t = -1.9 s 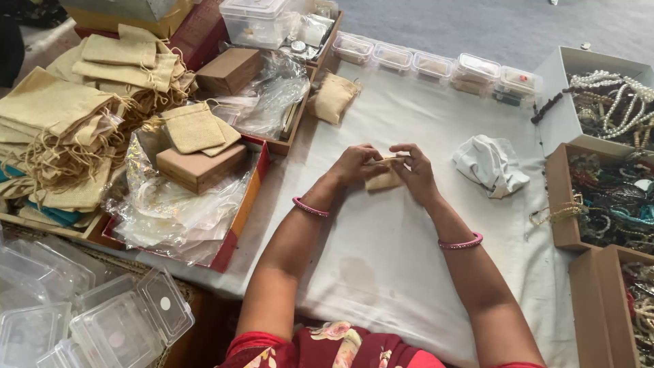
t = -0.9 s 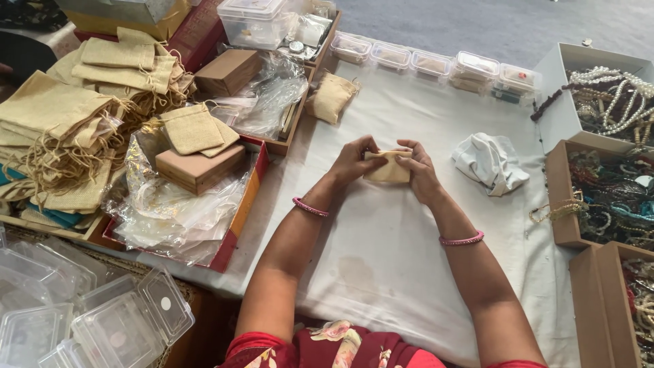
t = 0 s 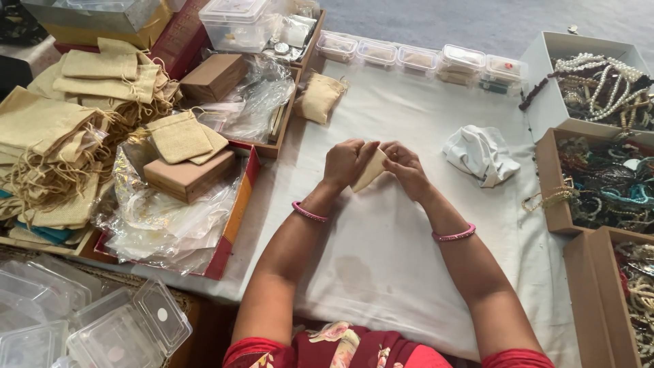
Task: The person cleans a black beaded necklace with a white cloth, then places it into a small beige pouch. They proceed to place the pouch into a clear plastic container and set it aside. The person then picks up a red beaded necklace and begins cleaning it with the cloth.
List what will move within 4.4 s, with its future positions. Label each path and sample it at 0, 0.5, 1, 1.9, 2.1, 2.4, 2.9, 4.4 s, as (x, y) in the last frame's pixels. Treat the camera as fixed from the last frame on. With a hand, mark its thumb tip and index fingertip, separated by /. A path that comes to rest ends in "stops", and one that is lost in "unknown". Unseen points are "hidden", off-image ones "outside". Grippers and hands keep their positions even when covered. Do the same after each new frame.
small beige pouch: (370, 171) (369, 174) (373, 161) (382, 156) (383, 153) (385, 151) (375, 153) (370, 152)
left hand: (376, 141)/(367, 153) (375, 148)/(373, 156) (363, 135)/(361, 148) (372, 142)/(371, 146) (370, 141)/(370, 147) (376, 150)/(373, 144) (378, 161)/(376, 159) (378, 165)/(380, 153)
right hand: (385, 160)/(383, 157) (378, 180)/(375, 171) (367, 173)/(369, 150) (369, 168)/(377, 150) (370, 165)/(380, 146) (379, 164)/(385, 149) (391, 166)/(392, 154) (385, 169)/(379, 153)

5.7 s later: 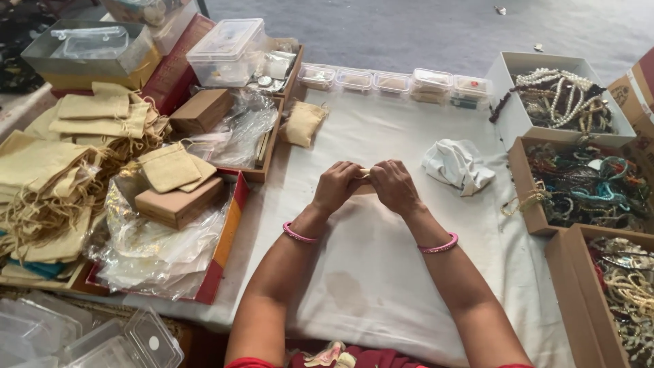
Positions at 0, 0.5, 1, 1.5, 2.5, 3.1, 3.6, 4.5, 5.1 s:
small beige pouch: (364, 179) (358, 179) (342, 168) (352, 171) (357, 179) (404, 144) (395, 148) (371, 173) (370, 172)
clear plastic container with red dot: hidden hidden hidden hidden outside (354, 161) (370, 184) (366, 164) (365, 163)
left hand: (365, 181)/(358, 175) (359, 186)/(361, 177) (239, 181)/(243, 170) outside outside (383, 152)/(368, 137) (373, 208)/(363, 169) (360, 182)/(363, 178) (368, 188)/(363, 181)
right hand: (370, 176)/(374, 174) (363, 177)/(354, 170) (357, 165)/(354, 159) (368, 170)/(364, 164) (377, 175)/(366, 168) (401, 149)/(412, 140) (395, 154)/(405, 142) (379, 181)/(376, 178) (380, 187)/(377, 184)

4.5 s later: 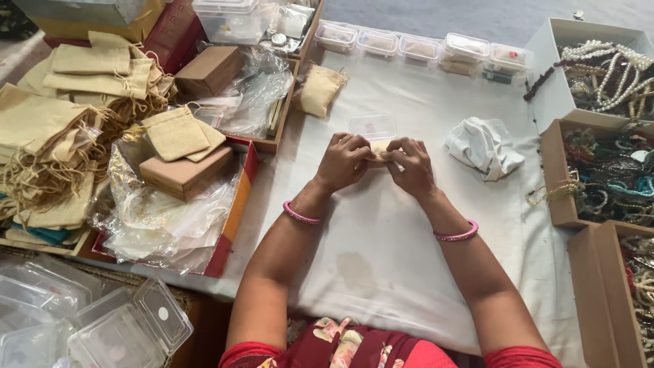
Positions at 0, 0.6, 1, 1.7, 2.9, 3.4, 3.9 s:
clear plastic container with red dot: (375, 141) (375, 140) (376, 139) (375, 145) (379, 154) stops
left hand: (367, 160)/(371, 156) (375, 166)/(371, 159) (371, 158)/(371, 154) (368, 161)/(346, 112) (376, 180)/(371, 157) (373, 169)/(371, 155) (373, 169)/(370, 153)
right hand: (388, 160)/(384, 157) (387, 166)/(385, 163) (387, 152)/(388, 151) (385, 158)/(415, 113) (385, 160)/(388, 154) stops

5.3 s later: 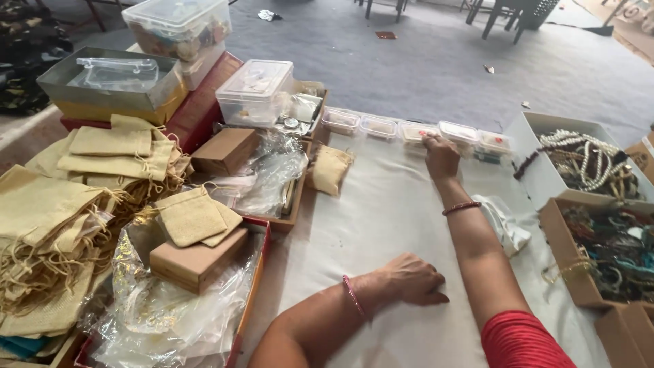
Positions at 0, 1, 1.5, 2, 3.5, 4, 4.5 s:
black beaded necklace: hidden hidden hidden hidden (388, 234) (370, 245) (402, 218)
white cloth: (505, 225) (505, 225) (505, 225) (505, 225) (505, 225) (505, 225) (486, 221)
left hand: (444, 300)/(426, 289) (445, 298)/(428, 286) (437, 288)/(419, 278) (439, 288)/(417, 273) (375, 199)/(371, 203) (376, 218)/(367, 210) (379, 235)/(388, 222)
right hand: (425, 142)/(423, 139) (430, 142)/(426, 120) (592, 188)/(608, 185) (622, 245)/(631, 235) (439, 211)/(437, 200) (385, 226)/(385, 218) (439, 211)/(455, 198)

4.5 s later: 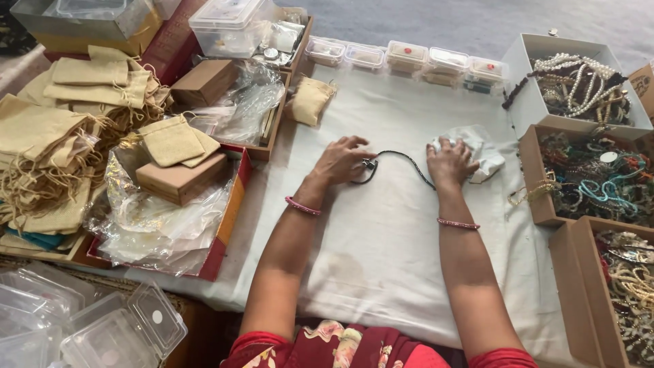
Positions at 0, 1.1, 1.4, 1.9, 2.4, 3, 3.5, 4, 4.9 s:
black beaded necklace: (388, 154) (387, 160) (378, 167) (379, 172) (394, 166) (391, 165) (391, 167) (415, 163) (400, 154)
white cloth: (470, 153) (437, 116) (404, 143) (383, 125) (441, 126) (420, 129) (393, 133) (360, 141) (373, 138)
left hand: (365, 172)/(374, 159) (366, 168)/(367, 160) (369, 166)/(364, 160) (370, 173)/(372, 164) (374, 179)/(375, 169) (371, 169)/(371, 166) (371, 167)/(373, 164) (363, 165)/(361, 160) (359, 162)/(357, 155)
right hand: (430, 147)/(447, 133) (422, 142)/(424, 127) (382, 156)/(382, 144) (388, 150)/(384, 135) (425, 144)/(430, 130) (416, 149)/(415, 143) (388, 153)/(389, 144) (372, 170)/(369, 149) (379, 158)/(375, 144)

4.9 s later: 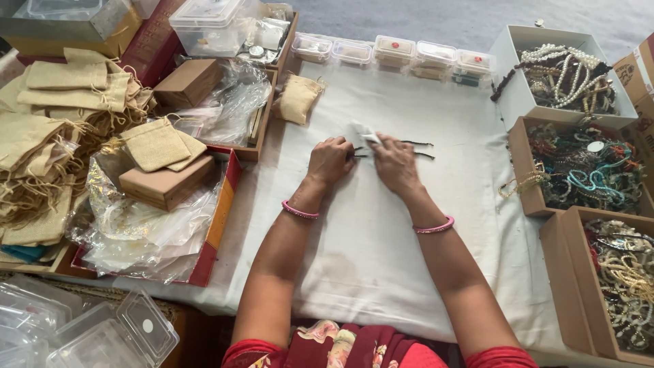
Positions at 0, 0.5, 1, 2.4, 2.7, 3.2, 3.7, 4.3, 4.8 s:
black beaded necklace: (393, 150) (376, 151) (371, 149) (387, 149) (376, 149) (377, 147) (375, 149) (363, 149) (361, 147)
white cloth: (366, 135) (407, 110) (399, 129) (364, 135) (413, 128) (449, 138) stops
left hand: (352, 159)/(350, 153) (350, 158)/(353, 143) (351, 157)/(353, 145) (349, 155)/(349, 140) (349, 157)/(350, 143) (343, 147)/(347, 145) (338, 142)/(340, 140) (325, 136)/(328, 131) (322, 133)/(324, 129)
right hand: (372, 154)/(368, 141) (403, 139)/(403, 125) (400, 143)/(402, 135) (370, 155)/(369, 138) (412, 143)/(415, 131) (408, 148)/(403, 138) (413, 150)/(414, 149) (402, 161)/(397, 156) (402, 159)/(398, 156)

